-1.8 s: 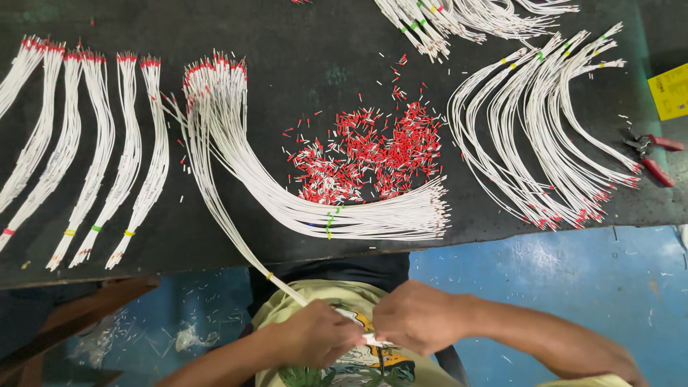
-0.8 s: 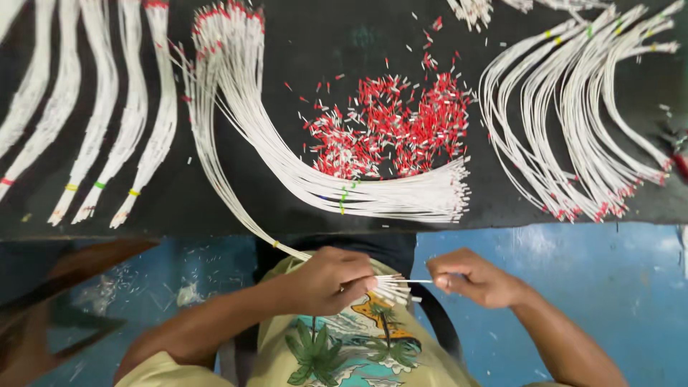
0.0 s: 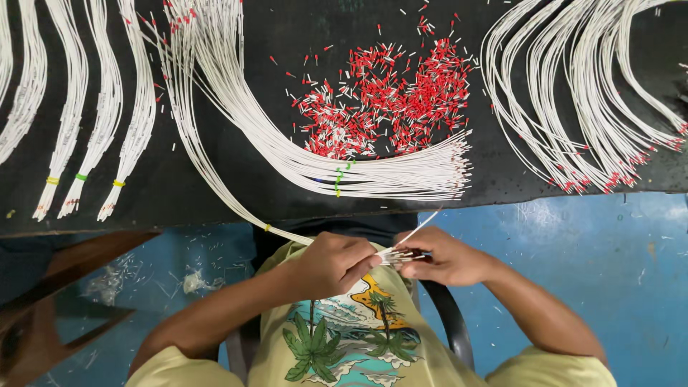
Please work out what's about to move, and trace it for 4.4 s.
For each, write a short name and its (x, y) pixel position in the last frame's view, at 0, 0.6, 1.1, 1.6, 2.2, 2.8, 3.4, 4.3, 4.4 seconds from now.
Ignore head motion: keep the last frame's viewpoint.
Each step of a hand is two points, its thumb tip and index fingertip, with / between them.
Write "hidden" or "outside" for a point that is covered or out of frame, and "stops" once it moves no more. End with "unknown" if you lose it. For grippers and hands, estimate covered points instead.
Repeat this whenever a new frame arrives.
thin white wire bundle with yellow band: (243, 213) (263, 221) (252, 208) (259, 210) (261, 209) (257, 213) (258, 215) (247, 215) (246, 216)
left hand: (378, 262)/(366, 263) (377, 328)/(368, 321) (370, 264)/(358, 265) (390, 252)/(383, 253) (372, 254)/(367, 260) (377, 236)/(382, 248) (380, 254)/(381, 251) (350, 210)/(356, 200) (349, 209)/(357, 196)
right hand: (403, 272)/(404, 263) (409, 322)/(416, 314) (486, 246)/(490, 249) (417, 257)/(418, 241) (499, 228)/(500, 241) (453, 228)/(418, 226) (425, 219)/(414, 220) (422, 200)/(416, 199) (424, 200)/(419, 198)

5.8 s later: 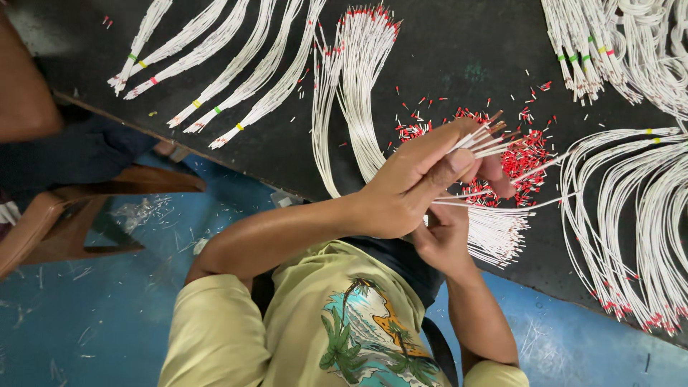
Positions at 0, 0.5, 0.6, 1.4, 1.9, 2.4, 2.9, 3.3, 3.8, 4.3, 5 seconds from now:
thin white wire bundle with yellow band: (333, 191) (342, 188) (337, 194) (334, 199) (336, 199) (334, 194) (335, 194) (333, 197) (335, 192) (358, 196) (372, 200)
left hand: (465, 156)/(493, 146) (443, 145)/(468, 139) (442, 140)/(465, 144) (429, 155)/(454, 147) (439, 174)/(457, 179) (437, 189)/(456, 180) (436, 184)/(454, 183) (434, 174)/(451, 187) (454, 160)/(462, 158) (447, 219)/(461, 175) (495, 222)/(506, 221)
right hand: (409, 211)/(405, 203) (401, 218)/(403, 203) (396, 218)/(396, 212) (380, 221)/(379, 211) (388, 224)/(389, 191) (406, 211)/(410, 208) (396, 216)/(418, 185) (389, 226)/(390, 201) (413, 206)/(413, 195) (429, 224)/(427, 219) (440, 241)/(446, 221)

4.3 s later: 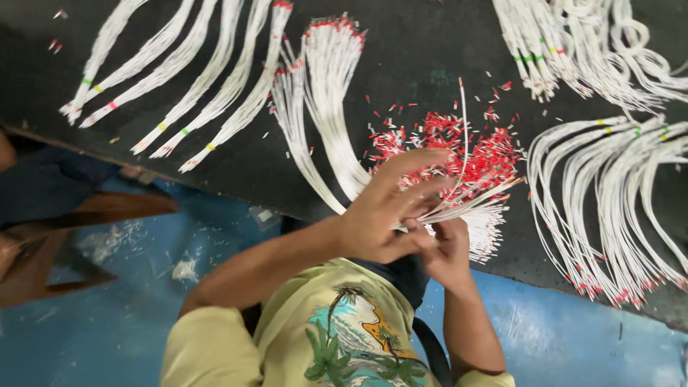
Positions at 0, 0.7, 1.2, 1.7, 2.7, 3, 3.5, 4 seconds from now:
thin white wire bundle with yellow band: (339, 209) (353, 211) (352, 208) (351, 205) (360, 215) (354, 214) (362, 221) (362, 224)
left hand: (427, 226)/(437, 184) (473, 223)/(483, 221) (496, 209)/(502, 209) (504, 200)/(510, 199) (423, 240)/(427, 231) (413, 245)/(417, 238) (301, 127)/(291, 123) (299, 118)/(293, 127)
right hand: (411, 230)/(408, 225) (423, 244)/(426, 224) (423, 244)/(417, 237) (422, 249)/(415, 241) (461, 240)/(452, 238) (461, 234)/(453, 235) (462, 242)/(455, 241) (457, 261)/(447, 257)

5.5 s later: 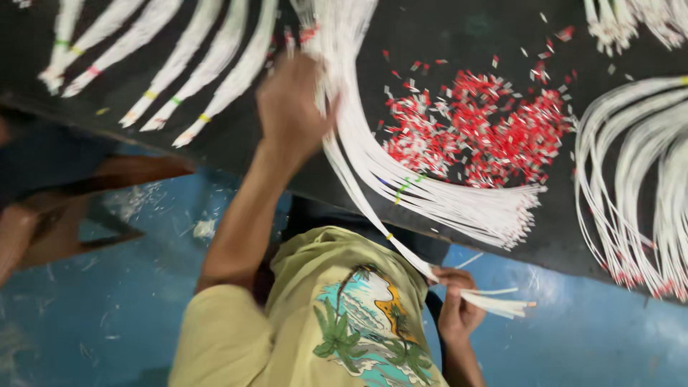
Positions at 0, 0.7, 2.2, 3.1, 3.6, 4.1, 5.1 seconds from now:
thin white wire bundle with yellow band: (369, 212) (360, 216) (325, 191) (314, 150) (319, 120) (304, 120) (302, 119)
left hand: (345, 97)/(330, 78) (426, 290)/(418, 276) (414, 252)/(409, 241) (422, 183)/(420, 180) (451, 136)/(447, 130) (442, 127)/(443, 117) (441, 130)/(445, 119)
right hand: (452, 285)/(443, 280) (470, 297)/(467, 281) (447, 229)/(441, 230) (464, 198)/(464, 193) (459, 171)/(471, 163) (452, 161)/(458, 159) (477, 120)/(474, 117)

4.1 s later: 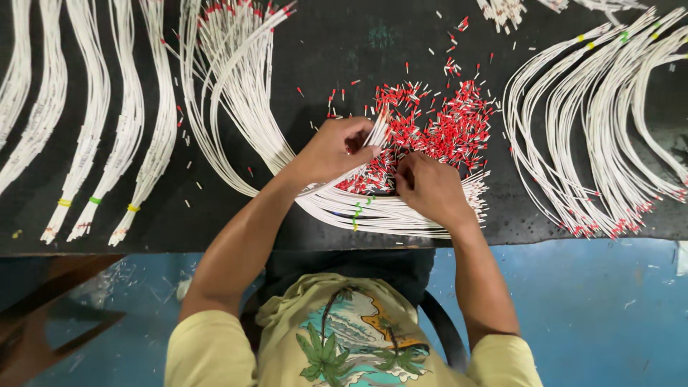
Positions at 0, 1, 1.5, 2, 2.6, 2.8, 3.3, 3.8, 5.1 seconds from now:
left hand: (378, 152)/(376, 141) (378, 155)/(378, 144) (378, 153)/(380, 141) (371, 137)/(366, 127) (370, 139)/(363, 131) (371, 144)/(369, 133) (375, 149)/(378, 135) (374, 149)/(376, 137) (373, 139)/(370, 129)
right hand: (399, 177)/(404, 172) (409, 133)/(406, 131) (400, 139)/(399, 136) (382, 145)/(386, 136) (402, 127)/(406, 127) (401, 126)/(402, 121) (403, 122)/(398, 121) (396, 128)/(395, 123) (402, 136)/(410, 134)

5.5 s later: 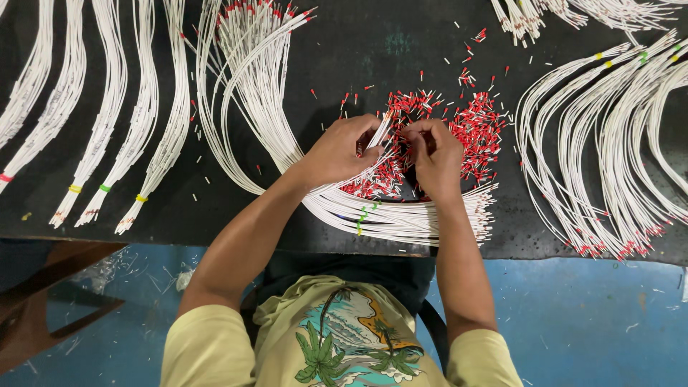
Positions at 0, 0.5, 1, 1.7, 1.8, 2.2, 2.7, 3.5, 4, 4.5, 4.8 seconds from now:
left hand: (381, 151)/(378, 137) (387, 156)/(381, 140) (388, 159)/(390, 143) (392, 160)/(393, 145) (392, 159)/(393, 144) (388, 157)/(384, 143) (386, 154)/(382, 141) (388, 158)/(388, 144) stops
right hand: (414, 132)/(411, 127) (419, 128)/(418, 127) (423, 127)/(421, 126) (412, 137)/(414, 132) (412, 137)/(413, 133) (416, 140)/(422, 135) (409, 143)/(418, 140) (418, 134)/(417, 125) (420, 131)/(416, 127) (415, 135)/(413, 130) (419, 133)/(419, 130)

